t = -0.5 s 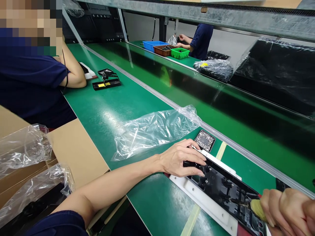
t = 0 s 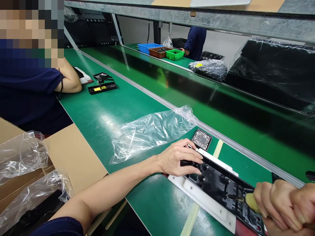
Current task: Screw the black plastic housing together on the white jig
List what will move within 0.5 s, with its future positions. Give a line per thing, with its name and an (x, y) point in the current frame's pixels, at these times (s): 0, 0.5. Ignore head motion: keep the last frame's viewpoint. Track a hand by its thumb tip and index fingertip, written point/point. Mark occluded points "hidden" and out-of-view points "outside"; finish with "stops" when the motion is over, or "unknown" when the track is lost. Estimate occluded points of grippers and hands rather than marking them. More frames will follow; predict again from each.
right hand: outside/(290, 198) outside/(296, 211)

